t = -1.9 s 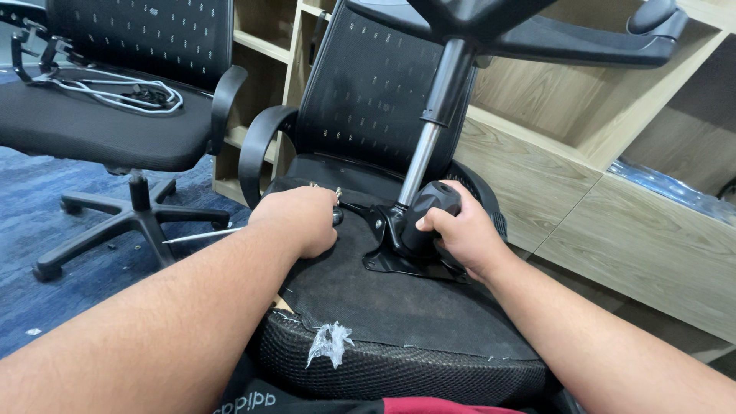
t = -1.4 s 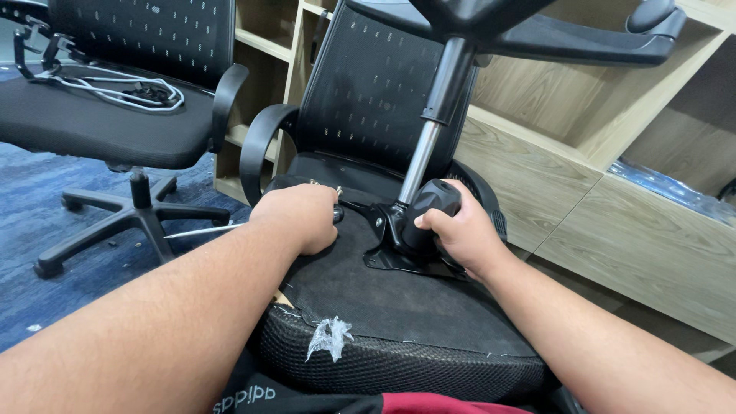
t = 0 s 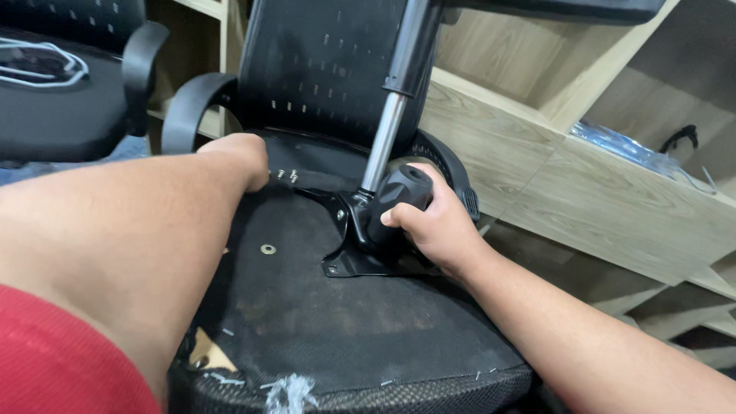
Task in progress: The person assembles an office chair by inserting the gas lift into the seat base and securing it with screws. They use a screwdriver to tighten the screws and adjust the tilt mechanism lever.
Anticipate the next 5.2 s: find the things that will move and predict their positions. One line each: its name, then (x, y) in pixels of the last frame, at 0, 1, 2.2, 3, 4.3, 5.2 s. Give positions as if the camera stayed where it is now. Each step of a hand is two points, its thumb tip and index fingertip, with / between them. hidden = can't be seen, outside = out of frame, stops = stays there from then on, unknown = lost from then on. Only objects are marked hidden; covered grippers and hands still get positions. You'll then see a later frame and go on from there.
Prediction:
black-handled screwdriver: hidden hidden hidden hidden (140, 259) (369, 115)
left hand: (253, 176)/(252, 171) (262, 165)/(263, 162) (358, 258)/(355, 249) (344, 260)/(350, 258) (331, 261)/(349, 264) (409, 70)/(390, 13)
right hand: (391, 217)/(391, 179) (381, 213)/(382, 172) (402, 215)/(406, 182) (400, 220)/(404, 188) stops

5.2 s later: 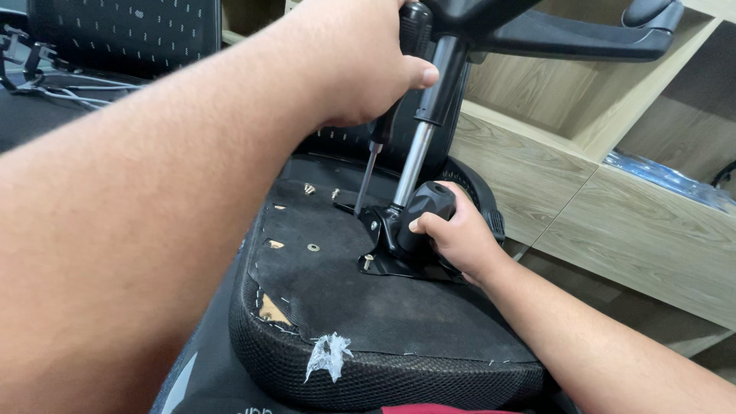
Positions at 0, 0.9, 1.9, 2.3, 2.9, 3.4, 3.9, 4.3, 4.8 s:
black-handled screwdriver: (385, 121) (390, 172) (398, 174) (394, 182) (398, 178) (341, 204) (288, 228) (287, 247) (301, 241)
left hand: (425, 77)/(406, 23) (430, 132)/(405, 101) (441, 134)/(425, 104) (433, 143)/(419, 125) (432, 128)/(415, 120) (440, 202)/(424, 193) (372, 259)/(385, 268) (364, 257)/(384, 252) (363, 257)/(370, 247)

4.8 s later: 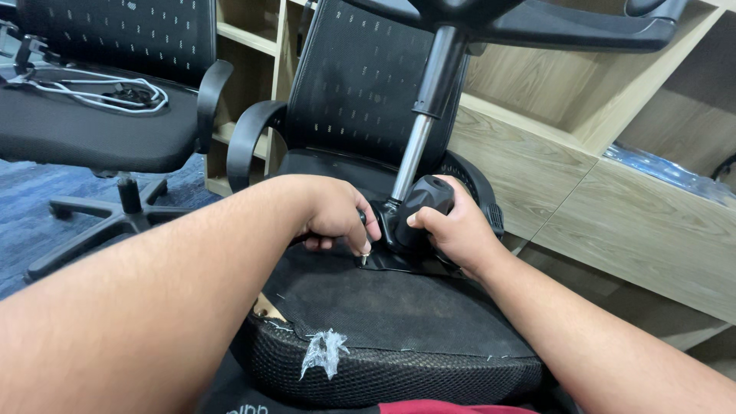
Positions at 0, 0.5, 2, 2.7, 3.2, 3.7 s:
left hand: (363, 253)/(371, 242) (364, 255)/(367, 243) (367, 256)/(382, 243) (372, 246)/(388, 204) (367, 255)/(382, 212) (368, 256)/(383, 214)

